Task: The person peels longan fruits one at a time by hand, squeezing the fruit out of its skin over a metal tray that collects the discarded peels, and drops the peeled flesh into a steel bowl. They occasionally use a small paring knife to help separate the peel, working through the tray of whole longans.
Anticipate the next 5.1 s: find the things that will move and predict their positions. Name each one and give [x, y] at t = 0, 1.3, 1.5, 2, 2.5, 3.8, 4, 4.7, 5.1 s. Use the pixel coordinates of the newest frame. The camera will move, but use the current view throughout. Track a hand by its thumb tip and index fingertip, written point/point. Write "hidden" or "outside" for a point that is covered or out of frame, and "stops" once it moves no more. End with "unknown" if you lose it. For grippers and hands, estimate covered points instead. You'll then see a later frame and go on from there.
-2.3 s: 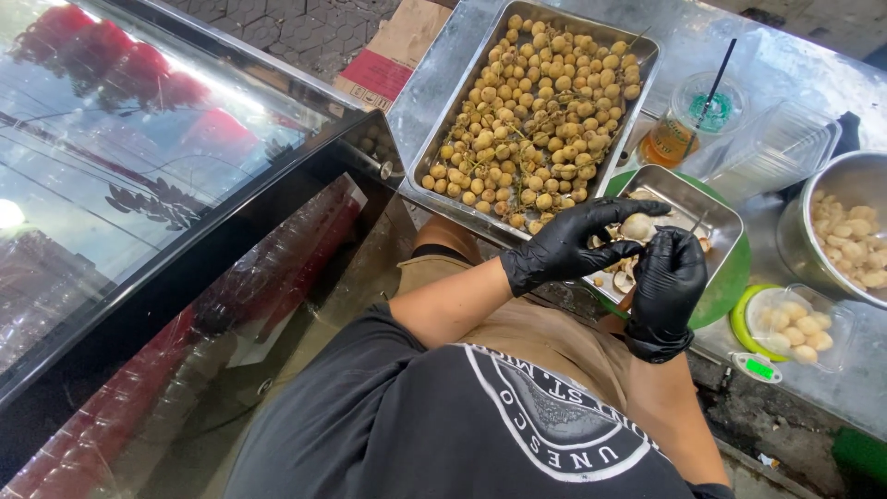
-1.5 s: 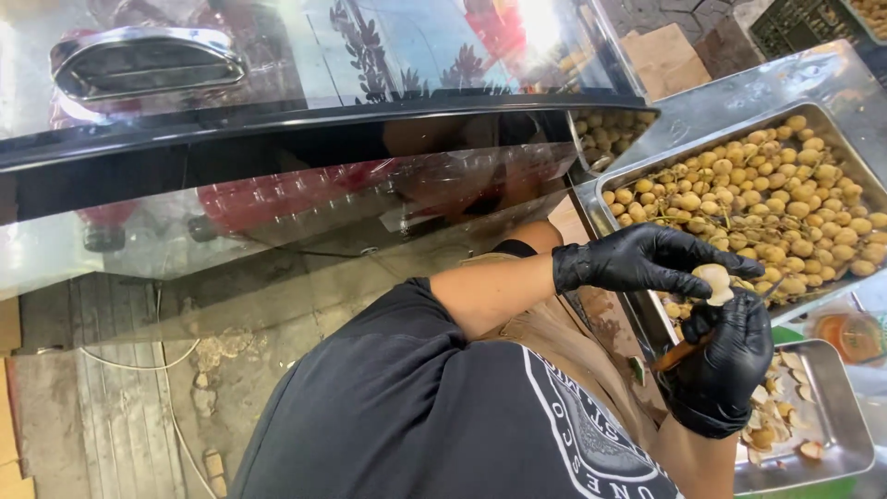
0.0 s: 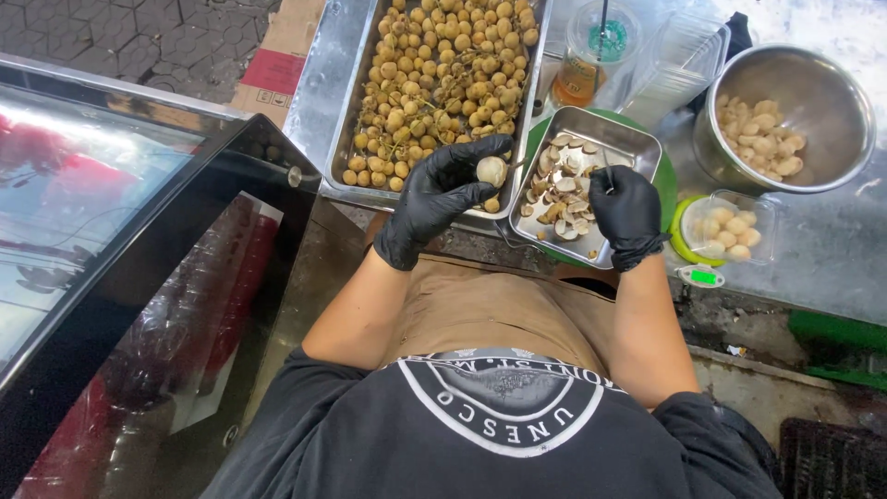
small paring knife with wooden handle: [608, 175] [539, 186] [536, 187] [549, 203] [533, 192] [551, 210] [543, 214] hidden hidden
longan fruit: [491, 171] [493, 164] [488, 173] [471, 179] [481, 177] [509, 176] [500, 167] [485, 143] [501, 156]
left hand: [490, 190]/[499, 145] [494, 177]/[508, 137] [492, 173]/[510, 144] [463, 180]/[492, 154] [485, 184]/[473, 123] [492, 171]/[518, 157] [506, 180]/[513, 141] [467, 141]/[503, 122] [481, 154]/[507, 148]
right hand: [595, 178]/[600, 179] [514, 176]/[519, 172] [511, 186]/[513, 182] [530, 176]/[528, 176] [514, 172]/[511, 157] [544, 172]/[537, 170] [537, 167]/[530, 162] [563, 191]/[575, 158] [512, 191]/[527, 141]

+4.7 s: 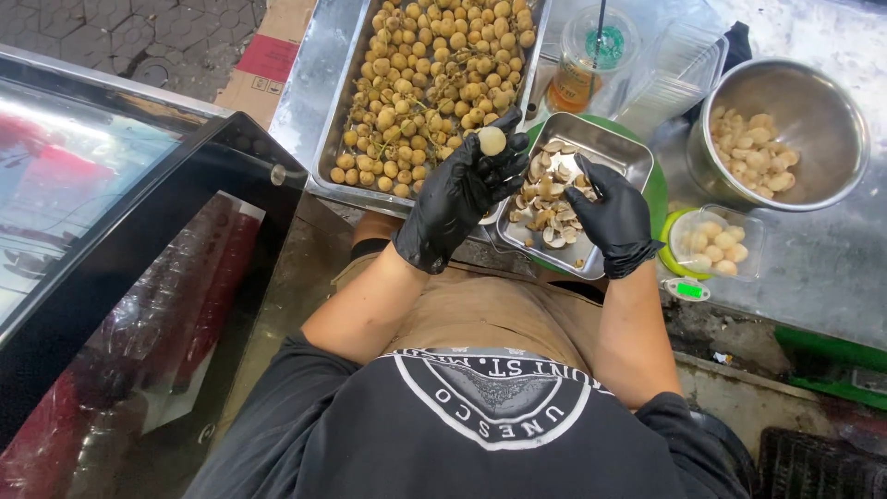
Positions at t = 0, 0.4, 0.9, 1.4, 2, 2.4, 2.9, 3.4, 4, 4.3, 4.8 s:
small paring knife with wooden handle: hidden hidden hidden [751, 204] [533, 210] [537, 214] [541, 216] hidden hidden hidden [548, 188]
longan fruit: [491, 140] [506, 154] [619, 175] hidden hidden hidden hidden hidden hidden hidden hidden
left hand: [473, 137]/[510, 119] [486, 151]/[512, 146] [512, 154]/[549, 161] [406, 99]/[420, 82] [365, 99]/[370, 74] [454, 102]/[465, 80] [447, 98]/[449, 88] [450, 92]/[462, 81] [458, 106]/[454, 102] [459, 92]/[458, 57] [486, 127]/[516, 92]
right hand: [566, 191]/[580, 159] [516, 190]/[534, 140] [607, 193]/[629, 161] [719, 210]/[744, 188] [523, 215]/[522, 190] [539, 230]/[526, 190] [535, 228]/[534, 195] [529, 228]/[530, 192] [544, 228]/[548, 193] [539, 230]/[542, 191] [546, 202]/[538, 172]

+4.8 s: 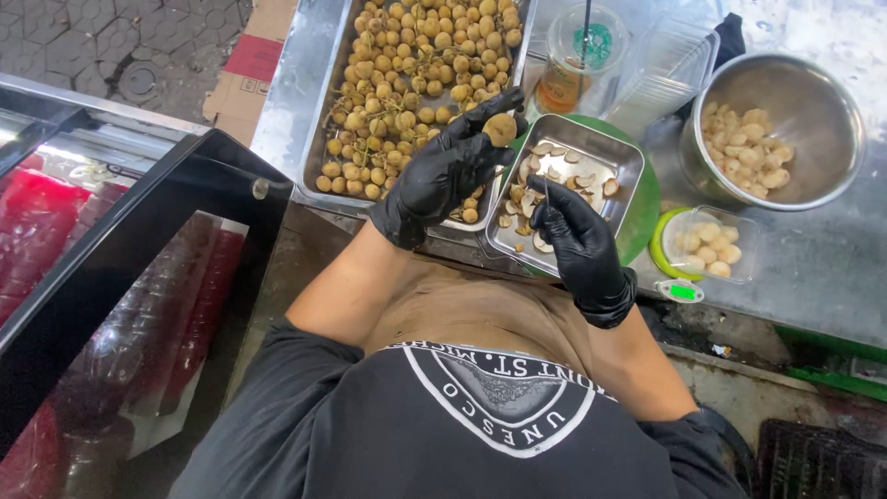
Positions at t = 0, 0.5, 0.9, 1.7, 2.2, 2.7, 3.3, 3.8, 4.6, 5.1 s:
small paring knife with wooden handle: [546, 198] [538, 187] [522, 204] [556, 209] [575, 200] [550, 247] [540, 206] [554, 193] [558, 196] [590, 195]
longan fruit: [500, 129] [512, 165] [504, 179] [516, 199] [508, 176] [516, 187] [512, 174] [514, 187] [518, 179] [531, 188]
left hand: [483, 139]/[512, 101] [499, 176]/[516, 136] [498, 194]/[510, 153] [508, 190]/[533, 192] [507, 193]/[515, 142] [510, 203]/[534, 165] [513, 194]/[525, 152] [510, 202]/[530, 163] [519, 194]/[536, 163] [533, 207]/[535, 161]
right hand: [545, 213]/[536, 182] [536, 214]/[542, 161] [524, 218]/[526, 172] [564, 199]/[562, 179] [573, 210]/[573, 181] [545, 226]/[526, 188] [541, 214]/[533, 174] [532, 196]/[532, 186] [536, 193]/[538, 189] [582, 215]/[586, 199]

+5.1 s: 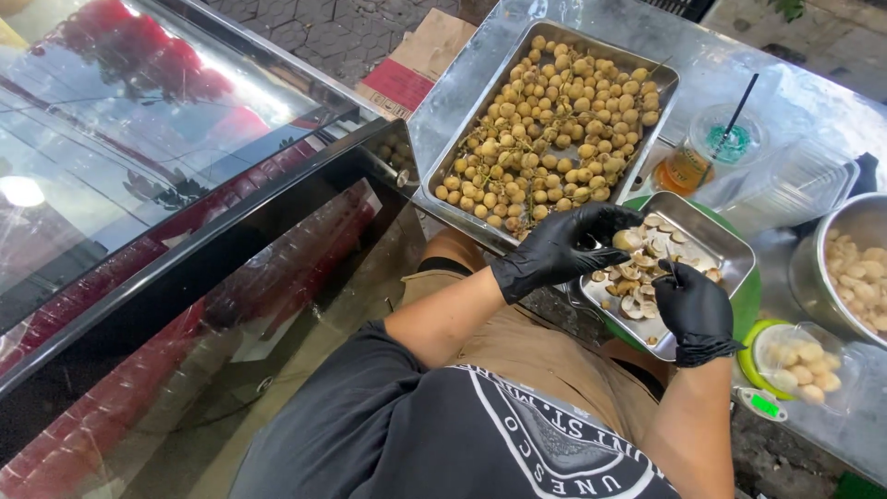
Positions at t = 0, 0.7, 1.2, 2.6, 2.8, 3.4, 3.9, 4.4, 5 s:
small paring knife with wooden handle: [672, 269] [669, 268] [646, 278] [665, 275] [674, 271] [663, 253] [699, 252] [683, 243] [674, 243]
longan fruit: [626, 241] [631, 255] [628, 252] [642, 258] [644, 251] [629, 242] [615, 212] [640, 219] [642, 240]
left hand: [624, 259]/[636, 217] [625, 271]/[644, 242] [619, 266]/[640, 236] [630, 272]/[647, 241] [634, 262]/[651, 235] [626, 249]/[640, 236] [605, 195]/[630, 201] [640, 218]/[654, 177] [643, 244]/[671, 208]
right hand: [659, 286]/[666, 272] [647, 262]/[656, 252] [641, 267]/[641, 261] [649, 268]/[650, 258] [651, 258]/[658, 261] [648, 252]/[657, 250] [701, 248]/[690, 247] [653, 254]/[666, 233] [654, 240]/[663, 236]

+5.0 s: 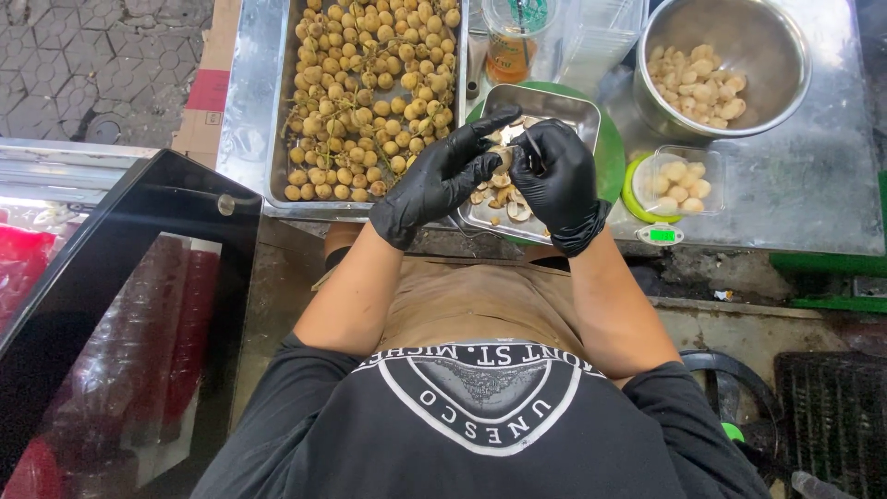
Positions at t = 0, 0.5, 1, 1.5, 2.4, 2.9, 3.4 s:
small paring knife with wooden handle: [534, 147] [529, 159] [546, 156] [523, 172] [532, 172] [543, 180] [558, 160]
longan fruit: [499, 158] [499, 146] [484, 165] [484, 175] [488, 153] [488, 146] [497, 145]
left hand: [499, 163]/[512, 115] [506, 153]/[510, 127] [493, 181]/[505, 147] [493, 199]/[489, 106] [498, 164]/[508, 141] [473, 143]/[506, 115] [504, 165]/[502, 120]
right hand: [515, 152]/[521, 144] [517, 156]/[525, 157] [534, 157]/[544, 157] [499, 179]/[497, 160] [507, 168]/[512, 162] [540, 154]/[538, 151] [550, 169]/[543, 150]

